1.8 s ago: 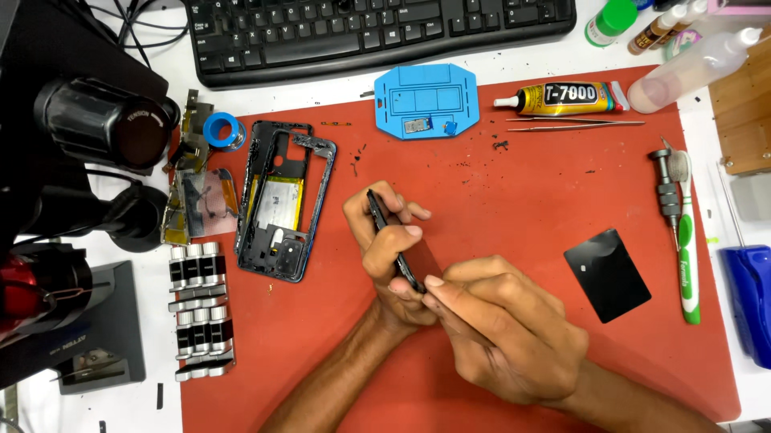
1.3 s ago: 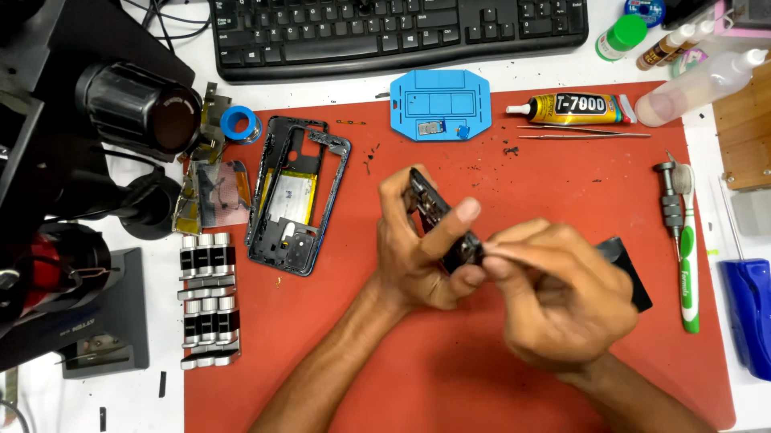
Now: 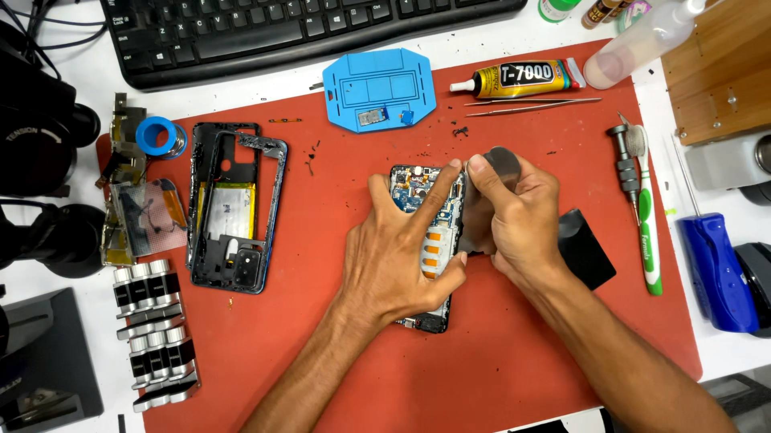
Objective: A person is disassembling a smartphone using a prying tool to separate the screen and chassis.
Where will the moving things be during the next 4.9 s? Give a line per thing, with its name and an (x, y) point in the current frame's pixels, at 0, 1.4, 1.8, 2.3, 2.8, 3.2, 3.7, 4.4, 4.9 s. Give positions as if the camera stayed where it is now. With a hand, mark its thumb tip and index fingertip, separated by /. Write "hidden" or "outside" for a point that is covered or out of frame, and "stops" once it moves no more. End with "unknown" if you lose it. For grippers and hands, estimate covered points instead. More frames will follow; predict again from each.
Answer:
black smartphone with exposed internals: (424, 247) (431, 258) (432, 260) (422, 258) (381, 234) (373, 221) (380, 244) (366, 246) (384, 255)
thin curved metal prying sheet: (484, 202) (508, 171) (509, 171) (530, 160) (473, 200) (452, 217) (457, 243) (468, 257) (476, 266)
left hand: (462, 259)/(454, 164) (459, 282)/(465, 183) (459, 284)/(465, 184) (444, 288)/(452, 177) (356, 196)/(380, 130) (325, 180)/(333, 133) (382, 205)/(366, 149) (391, 230)/(340, 182) (417, 282)/(369, 199)
right hand: (475, 157)/(491, 189) (510, 121)/(506, 163) (516, 123)/(508, 158) (554, 112)/(539, 126) (451, 182)/(446, 186) (418, 226)/(419, 208) (423, 269)/(421, 258) (419, 265)/(427, 264) (426, 283)/(444, 274)

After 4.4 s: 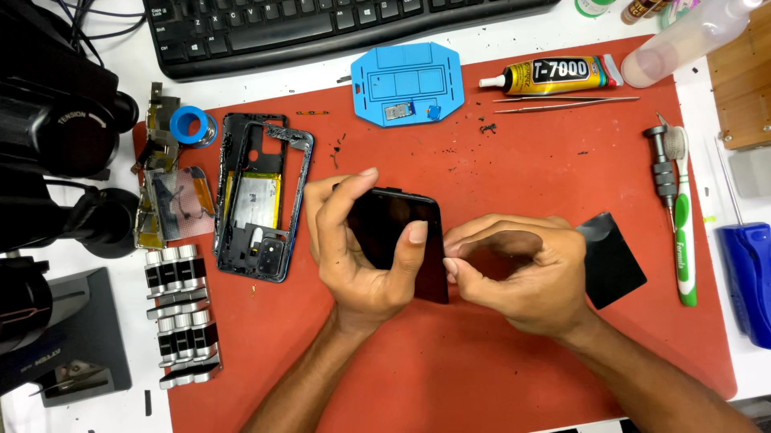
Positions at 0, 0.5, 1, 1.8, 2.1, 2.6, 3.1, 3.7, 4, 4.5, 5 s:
black smartphone with exposed internals: (395, 238) (413, 248) (417, 250) (383, 229) (367, 224) (363, 227) (368, 227) (369, 228) (369, 224) stops
thin curved metal prying sheet: (496, 255) (505, 264) (507, 275) (484, 247) (473, 262) (464, 280) (443, 272) (438, 256) (438, 260) (429, 267) (432, 274)
left hand: (420, 223)/(371, 173) (445, 277)/(400, 191) (447, 276)/(412, 198) (397, 235)/(356, 174) (370, 221)/(339, 181) (370, 221)/(321, 200) (376, 220)/(327, 206) (380, 222)/(331, 205) (374, 217)/(334, 201) (386, 225)/(346, 193) (388, 237)/(341, 189)
right hand: (446, 261)/(454, 260) (451, 279)/(471, 270) (448, 280)/(473, 272) (453, 260)/(459, 236) (440, 253)/(445, 256) (437, 250)/(440, 259) (439, 243)/(441, 257) (440, 241)/(431, 237) (430, 249)/(424, 240) (423, 256)/(429, 244) (423, 255)/(428, 251)

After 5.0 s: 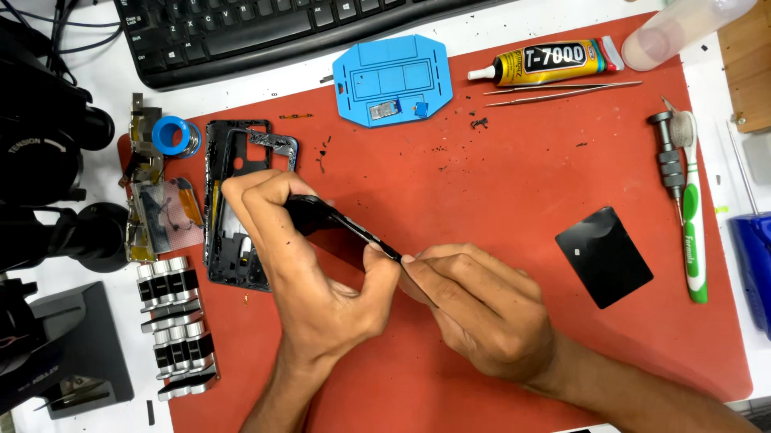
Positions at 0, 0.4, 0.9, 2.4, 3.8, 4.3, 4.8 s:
black smartphone with exposed internals: (352, 238) (332, 243) (322, 236) stops
thin curved metal prying sheet: (417, 287) (393, 298) (387, 286) (405, 265) (403, 274) (398, 271) (408, 270)
left hand: (368, 252)/(314, 205) (328, 238)/(277, 212) (334, 231)/(278, 214) (334, 233)/(279, 219) (347, 230)/(288, 215) (343, 236)/(283, 221) (350, 231)/(285, 215)
right hand: (408, 267)/(412, 264) (382, 276)/(388, 268) (405, 264)/(390, 250) (405, 244)/(396, 239) (398, 249)/(402, 241) (398, 252)/(400, 241) (415, 253)/(406, 240)

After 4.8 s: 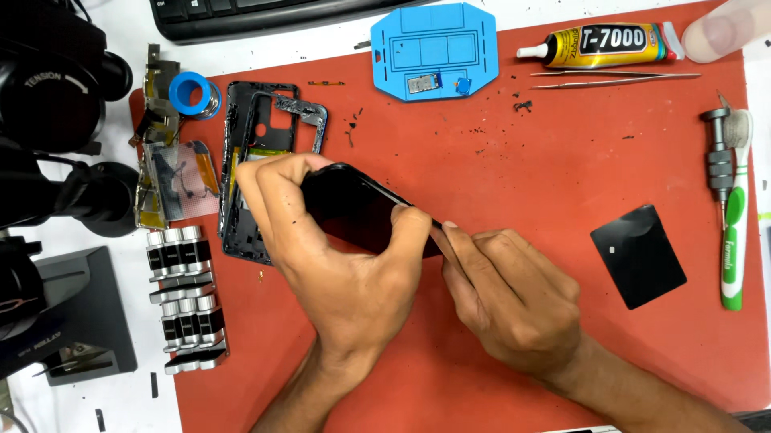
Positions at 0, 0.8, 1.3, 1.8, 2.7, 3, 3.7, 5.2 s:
thin curved metal prying sheet: (449, 255) (480, 267) (474, 265) (473, 267) (470, 273) (467, 270) (462, 281) (437, 309)
left hand: (397, 207)/(332, 184) (391, 204)/(329, 182) (392, 215)/(327, 192) (388, 212)/(329, 184) (385, 211)/(323, 185) (396, 219)/(333, 194) (394, 233)/(342, 195) (393, 228)/(319, 184)
right hand: (456, 237)/(450, 223) (459, 235)/(456, 230) (456, 238)/(456, 226) (453, 244)/(449, 225) (460, 250)/(470, 262) (455, 247)/(464, 244) (444, 270)/(466, 260) (449, 292)/(459, 319)

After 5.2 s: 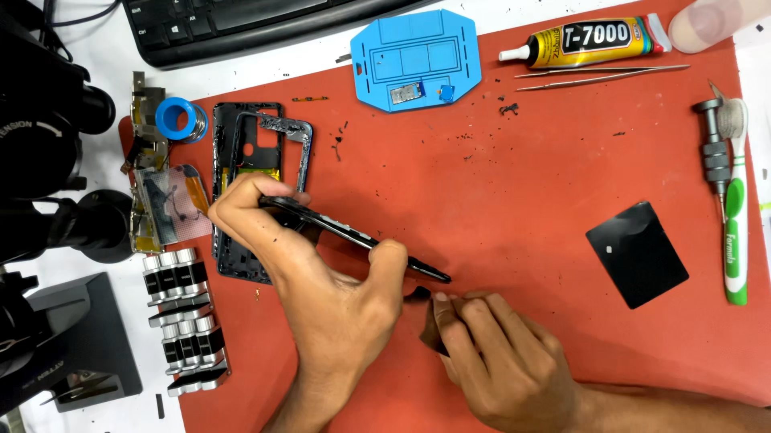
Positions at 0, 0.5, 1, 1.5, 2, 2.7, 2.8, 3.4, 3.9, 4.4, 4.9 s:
black smartphone with exposed internals: (354, 237) (335, 230) (341, 223) (370, 228) (378, 235) (380, 246) (381, 236) (420, 187) (444, 181) (444, 229) (435, 253)
thin curved metal prying sheet: (431, 321) (413, 349) (519, 283) (509, 279) (517, 286) (525, 277) (534, 260) (570, 189) (619, 179) (575, 251) (568, 295)
left hand: (378, 246)/(300, 207) (330, 224)/(266, 185) (318, 244)/(245, 206) (321, 239)/(283, 208) (333, 259)/(291, 219) (342, 291)/(275, 251) (341, 272)/(288, 240) (406, 223)/(340, 204) (443, 209)/(367, 145) (461, 226)/(492, 233) (479, 224)/(463, 288)
right hand: (442, 304)/(455, 330) (414, 329)/(428, 329) (502, 250)/(509, 253) (487, 248)/(495, 247) (497, 249)/(509, 244) (516, 239)/(519, 233) (512, 222)/(511, 217) (538, 173)/(541, 185) (574, 169)/(604, 186) (588, 220)/(553, 237) (512, 280)/(528, 278)

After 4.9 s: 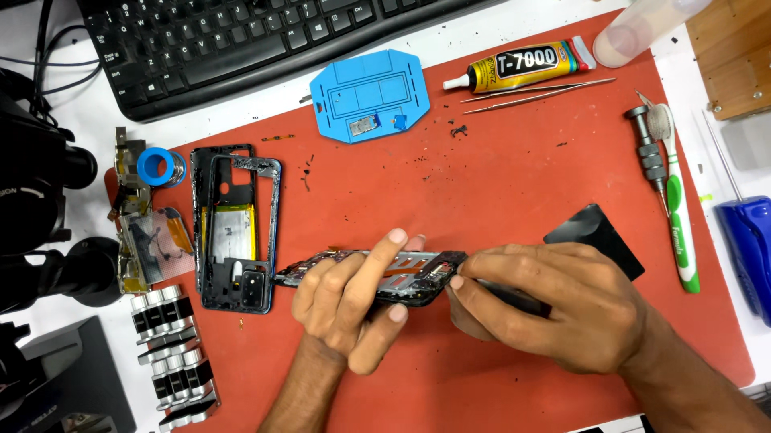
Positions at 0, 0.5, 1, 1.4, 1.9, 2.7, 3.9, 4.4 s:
black smartphone with exposed internals: (379, 273) (370, 278) (371, 279) (372, 282) (372, 281) (367, 281) (364, 272) (370, 273)
thin curved metal prying sheet: (501, 301) (484, 323) (476, 320) (484, 318) (482, 326) (493, 313) (488, 291) (481, 304)
left hand: (425, 242)/(397, 303) (423, 239)/(386, 325) (396, 271)/(388, 323) (415, 236)/(392, 323) (416, 236)/(400, 321) (419, 301)/(401, 317) (401, 285)/(408, 289) (414, 239)/(408, 283)
right hand: (455, 291)/(463, 288) (459, 301)/(461, 306) (475, 289)/(464, 289) (468, 295)/(473, 285) (468, 304)/(473, 293) (467, 279)/(473, 275) (461, 248)/(466, 256) (462, 264)/(465, 261)

